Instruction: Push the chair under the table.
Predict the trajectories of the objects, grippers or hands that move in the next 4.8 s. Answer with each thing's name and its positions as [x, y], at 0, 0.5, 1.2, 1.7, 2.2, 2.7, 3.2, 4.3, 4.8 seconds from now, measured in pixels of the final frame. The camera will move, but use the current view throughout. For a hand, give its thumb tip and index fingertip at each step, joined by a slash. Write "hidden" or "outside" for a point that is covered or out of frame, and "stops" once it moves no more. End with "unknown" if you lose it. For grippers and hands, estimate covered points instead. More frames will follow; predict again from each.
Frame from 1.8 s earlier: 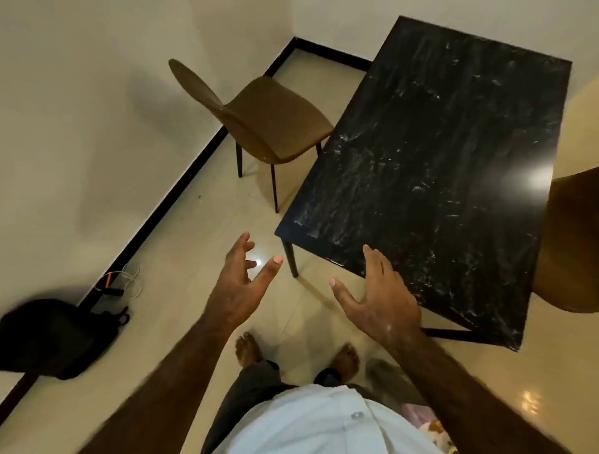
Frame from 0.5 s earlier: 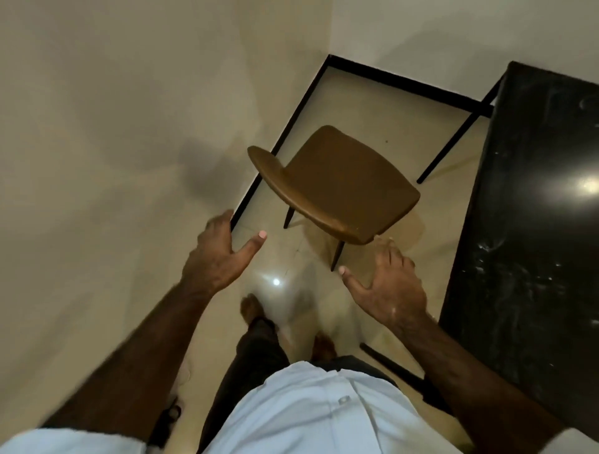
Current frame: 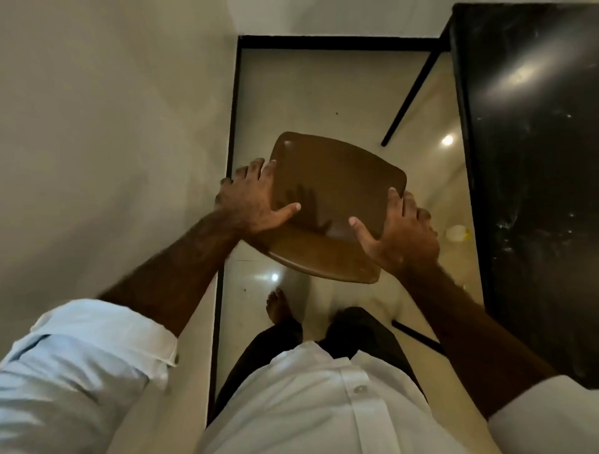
brown leather chair: [323, 213] [323, 213] [319, 223] [339, 200] [373, 183] [384, 186] [383, 190] [383, 187] [422, 181]
left hand: [302, 206]/[272, 159] [297, 191]/[276, 159] [282, 210]/[266, 214] [310, 169]/[293, 167] [376, 136]/[362, 124] [410, 131]/[403, 122] [411, 134]/[403, 124] [417, 132]/[412, 122] [453, 200]/[477, 200]
right hand: [351, 218]/[397, 186] [360, 210]/[398, 203] [350, 238]/[363, 258] [372, 228]/[378, 247] [384, 215]/[376, 233] [403, 207]/[392, 229] [412, 207]/[399, 230] [424, 209]/[410, 225] [451, 264]/[455, 299]

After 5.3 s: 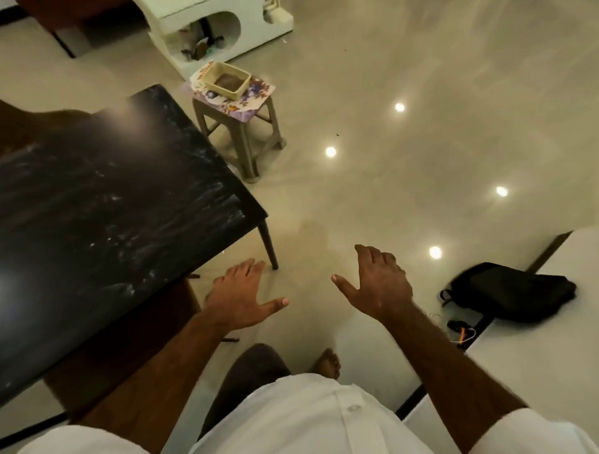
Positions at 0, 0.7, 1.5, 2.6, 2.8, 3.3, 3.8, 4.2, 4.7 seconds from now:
left hand: [290, 298]/[264, 257] [314, 114]/[286, 88] [282, 12]/[249, 2] outside outside outside outside/[9, 16] outside outside
right hand: [333, 275]/[359, 249] [347, 107]/[367, 80] outside outside outside outside outside outside outside

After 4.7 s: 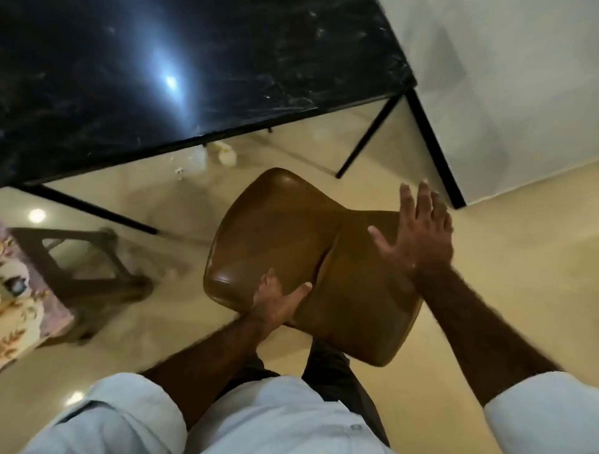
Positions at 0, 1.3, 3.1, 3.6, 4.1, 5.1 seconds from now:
brown leather chair: [318, 267] [314, 265] [266, 202] [264, 202] [266, 206] [250, 164]
left hand: [312, 279]/[269, 267] [307, 312]/[302, 327] unknown
right hand: [369, 225]/[410, 182] [371, 238]/[384, 236] [298, 160]/[314, 168] [299, 161]/[313, 167] [300, 165]/[316, 170] [283, 163]/[288, 152]

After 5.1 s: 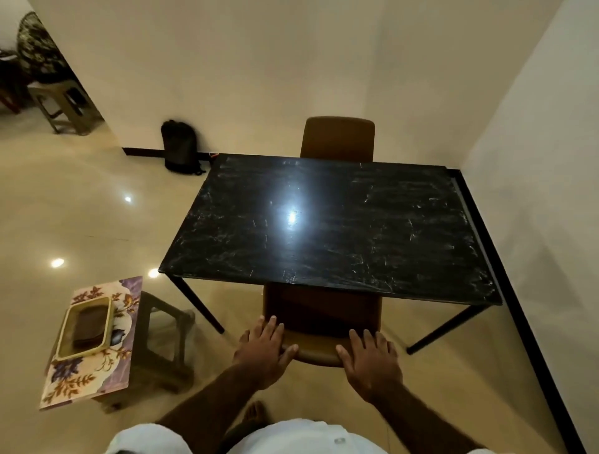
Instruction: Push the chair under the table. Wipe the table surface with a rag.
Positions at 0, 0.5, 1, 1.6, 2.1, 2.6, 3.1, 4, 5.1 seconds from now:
left hand: [295, 343]/[281, 320] [255, 341]/[231, 308] [29, 442]/outside outside outside outside outside [71, 137]/[99, 122] [163, 159]/[195, 158]
right hand: [344, 344]/[354, 328] [274, 346]/[295, 309] [82, 421]/[102, 347] outside outside outside outside [66, 141]/[86, 138] [151, 163]/[149, 174]

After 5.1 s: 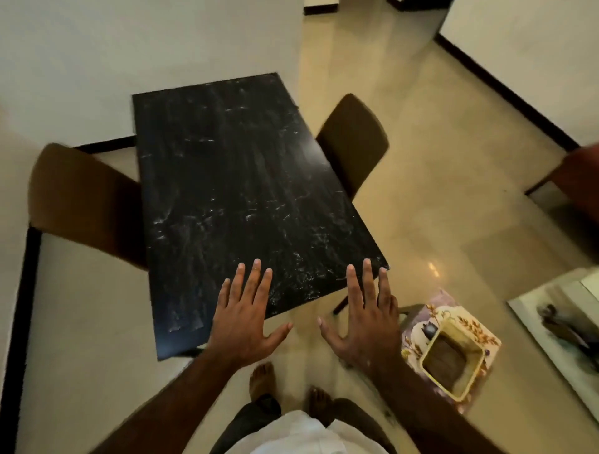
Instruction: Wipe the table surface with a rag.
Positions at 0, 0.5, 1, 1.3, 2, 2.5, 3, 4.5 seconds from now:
brown rag with red trim: [446, 362] [446, 362] [446, 362] [446, 362] [444, 363] [452, 314] [308, 253] [329, 254]
left hand: [292, 321]/[266, 270] [389, 335]/[397, 282] [441, 358]/[470, 329] [437, 350]/[459, 339] [442, 352]/[451, 349] [446, 305]/[447, 293] [292, 250]/[288, 241] [277, 249]/[269, 229]
right hand: [318, 318]/[354, 266] [411, 355]/[463, 343] [457, 377]/[503, 388] [450, 364]/[470, 370] [445, 384]/[450, 400] [464, 318]/[465, 305] [321, 251]/[326, 243] [316, 268]/[318, 245]

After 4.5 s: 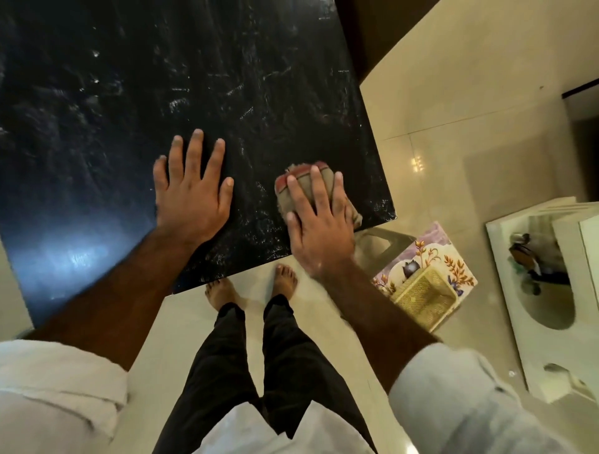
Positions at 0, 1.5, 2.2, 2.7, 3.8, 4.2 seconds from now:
brown rag with red trim: [314, 195] [356, 167] [318, 171] [296, 198] [185, 236] [163, 206]
left hand: [227, 176]/[213, 137] [230, 167]/[215, 128] [178, 196]/[164, 154] [164, 205]/[146, 161] [141, 205]/[118, 163] [204, 223]/[185, 175]
right hand: [290, 215]/[297, 177] [328, 174]/[347, 142] [290, 175]/[314, 143] [272, 200]/[299, 168] [232, 198]/[240, 165] [264, 192]/[278, 168]

